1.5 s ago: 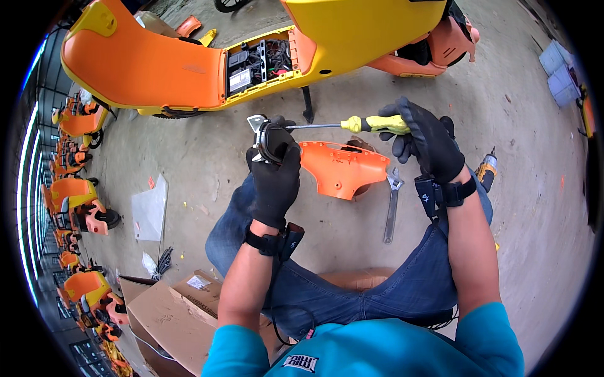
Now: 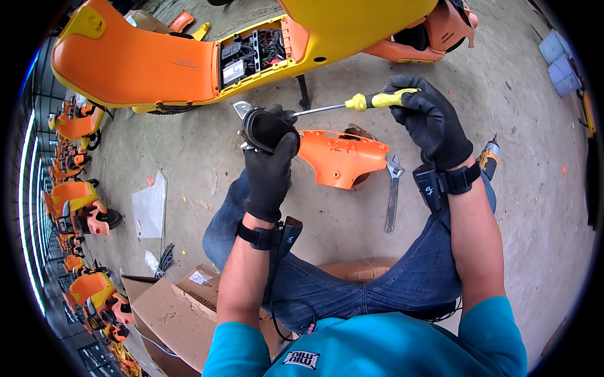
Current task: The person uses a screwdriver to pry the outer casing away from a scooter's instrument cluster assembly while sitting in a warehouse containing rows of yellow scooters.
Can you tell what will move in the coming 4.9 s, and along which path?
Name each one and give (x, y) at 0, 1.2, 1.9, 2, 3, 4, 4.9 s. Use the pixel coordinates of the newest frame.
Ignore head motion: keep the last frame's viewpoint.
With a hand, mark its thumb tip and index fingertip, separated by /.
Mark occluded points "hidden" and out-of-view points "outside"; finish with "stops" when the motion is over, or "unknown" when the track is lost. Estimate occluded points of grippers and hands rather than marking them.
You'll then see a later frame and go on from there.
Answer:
yellow-handled screwdriver: (361, 102) (368, 176) (369, 174) (370, 173) (372, 181) (372, 180) (387, 173)
white instrument cluster display: (249, 129) (315, 138) (309, 140) (308, 138) (319, 138) (317, 139) (299, 130)
tinted oval cluster cover: (272, 132) (322, 144) (321, 143) (321, 141) (327, 145) (325, 142) (310, 131)
left hand: (292, 138)/(277, 110) (329, 164)/(329, 130) (331, 164)/(332, 137) (331, 163)/(331, 137) (329, 165)/(330, 134) (330, 162)/(330, 137) (318, 149)/(315, 141)
right hand: (410, 93)/(396, 81) (348, 147)/(337, 145) (351, 151)/(341, 148) (351, 152)/(341, 149) (355, 158)/(340, 148) (353, 156)/(339, 151) (347, 148)/(352, 155)

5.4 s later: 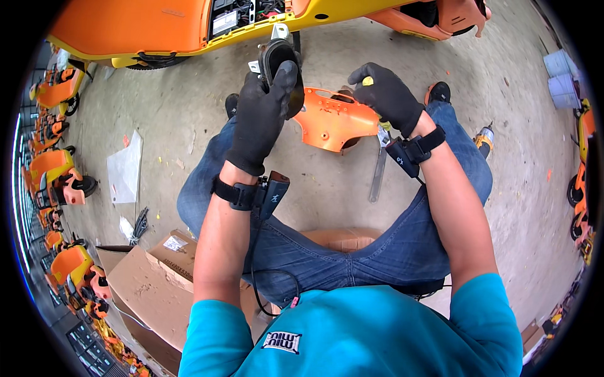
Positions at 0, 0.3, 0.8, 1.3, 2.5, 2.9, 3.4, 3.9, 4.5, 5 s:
yellow-handled screwdriver: (383, 123) (378, 100) (373, 58) (363, 46) (359, 44) (357, 43) (351, 44) (352, 49) (351, 54) (348, 59)
white instrument cluster display: (265, 62) (247, 61) (232, 58) (244, 64) (249, 63) (247, 62) (245, 64) (251, 67) stops
tinted oval cluster cover: (283, 74) (271, 73) (257, 73) (269, 72) (265, 66) (265, 66) (262, 67) stops
left hand: (288, 67)/(292, 67) (266, 60)/(276, 60) (258, 63)/(265, 54) (279, 74)/(275, 53) (281, 73)/(282, 63) (281, 75)/(278, 63) (278, 77)/(272, 60) (276, 79)/(269, 65) (275, 81)/(270, 68) (272, 80)/(264, 60)
right hand: (358, 91)/(357, 84) (379, 65)/(377, 64) (431, 45)/(413, 39) (433, 43)/(410, 36) (429, 43)/(405, 35) (430, 44)/(403, 33) (424, 42)/(400, 36) (416, 47)/(399, 54) (407, 57)/(396, 59) (391, 64)/(380, 65)

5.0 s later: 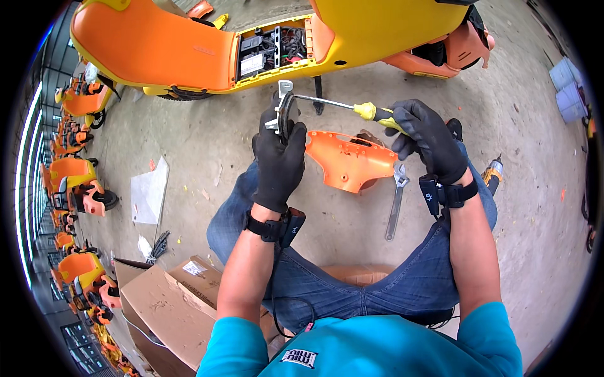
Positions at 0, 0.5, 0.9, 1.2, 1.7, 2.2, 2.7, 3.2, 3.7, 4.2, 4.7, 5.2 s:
yellow-handled screwdriver: (364, 110) (371, 110) (364, 109) (368, 103) (362, 110) (363, 114) (365, 109) (369, 103) (373, 104) (369, 107) (373, 102) (374, 102)
right hand: (402, 114)/(393, 114) (408, 124)/(400, 112) (412, 109)/(398, 113) (416, 106)/(405, 101) (406, 121)/(396, 116) (406, 115)/(393, 120) (415, 103)/(398, 111) (415, 100)/(405, 98) (417, 103)/(409, 94) (417, 105)/(406, 97) (424, 98)/(409, 91) (427, 94)/(407, 91)

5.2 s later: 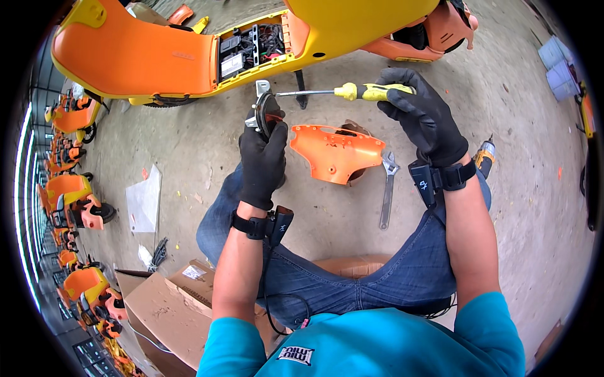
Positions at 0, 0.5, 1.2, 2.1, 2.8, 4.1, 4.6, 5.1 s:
yellow-handled screwdriver: (347, 91) (348, 94) (348, 94) (360, 101) (357, 164) (377, 165) (346, 148) (346, 148)
white instrument cluster display: (258, 112) (259, 113) (259, 113) (270, 117) (301, 127) (267, 120) (305, 123) (315, 122)
tinted oval cluster cover: (269, 116) (270, 116) (270, 116) (282, 120) (314, 134) (290, 132) (319, 126) (325, 124)
left hand: (282, 128)/(276, 109) (283, 128)/(276, 109) (283, 128)/(277, 111) (292, 134)/(287, 119) (320, 149)/(321, 132) (285, 129)/(301, 124) (312, 147)/(318, 131) (313, 133)/(322, 135)
right hand: (402, 78)/(382, 77) (399, 83)/(385, 77) (401, 85)/(386, 79) (408, 87)/(395, 78) (346, 124)/(343, 127) (354, 123)/(354, 126) (325, 159)/(330, 135) (319, 156)/(330, 137)

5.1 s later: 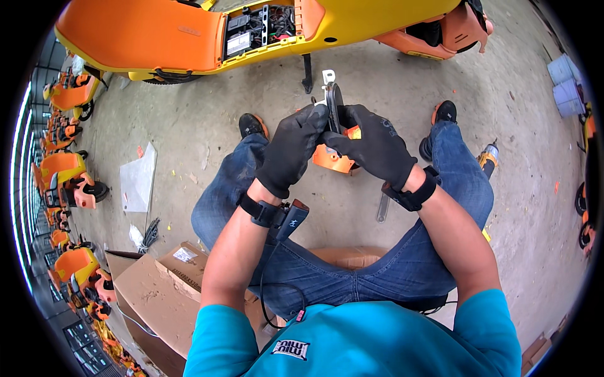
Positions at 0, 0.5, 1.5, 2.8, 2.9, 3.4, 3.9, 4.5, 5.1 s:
yellow-handled screwdriver: (356, 135) (360, 133) (362, 131) (392, 161) (392, 161) (391, 159) (382, 155) (372, 163) (364, 166)
white instrument cluster display: (327, 106) (326, 107) (339, 129) (305, 119) (305, 119) (305, 120) (303, 112) (290, 111) (290, 108)
tinted oval cluster cover: (336, 108) (336, 110) (345, 134) (370, 117) (369, 116) (366, 116) (360, 118) (351, 131) (349, 130)
left hand: (324, 116)/(331, 119) (322, 115)/(337, 117) (330, 128)/(335, 117) (275, 98)/(303, 91) (275, 98)/(303, 91) (283, 102)/(304, 92) (296, 110)/(300, 87) (262, 97)/(287, 88) (268, 102)/(289, 97)
right hand: (328, 141)/(339, 122) (333, 140)/(342, 118) (339, 142)/(346, 122) (392, 99)/(368, 93) (391, 99)/(368, 92) (391, 106)/(371, 93) (373, 104)/(367, 107) (359, 122)/(357, 129) (358, 127)/(355, 131)

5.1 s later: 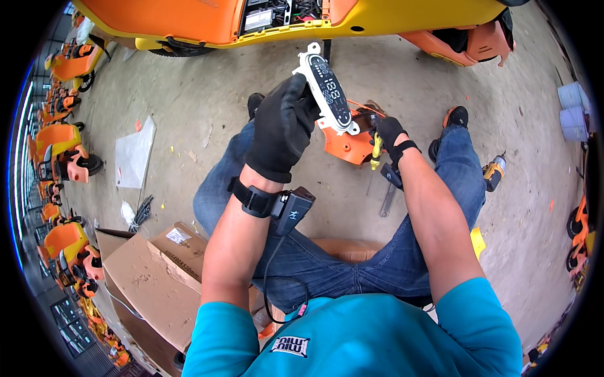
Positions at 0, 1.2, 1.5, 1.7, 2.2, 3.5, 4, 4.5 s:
yellow-handled screwdriver: (375, 160) (391, 167) (378, 184) (373, 199) (365, 194) stops
white instrument cluster display: (327, 91) (322, 91) (309, 99) (307, 100) (339, 104) (362, 156) stops
tinted oval cluster cover: (362, 122) (367, 131) (372, 133) stops
left hand: (297, 82)/(320, 80) (311, 98)/(310, 64) (292, 67)/(312, 49) (279, 65)/(307, 50) (329, 102)/(334, 83) (343, 57)/(387, 69) (355, 67)/(394, 75) (341, 65)/(392, 82)
right hand: (373, 120)/(368, 123) (372, 125)/(372, 132) (387, 157)/(387, 161) (387, 184)/(388, 185) (374, 143)/(368, 130) (411, 93)/(401, 96) (409, 89)/(397, 83) (392, 96)/(381, 89)

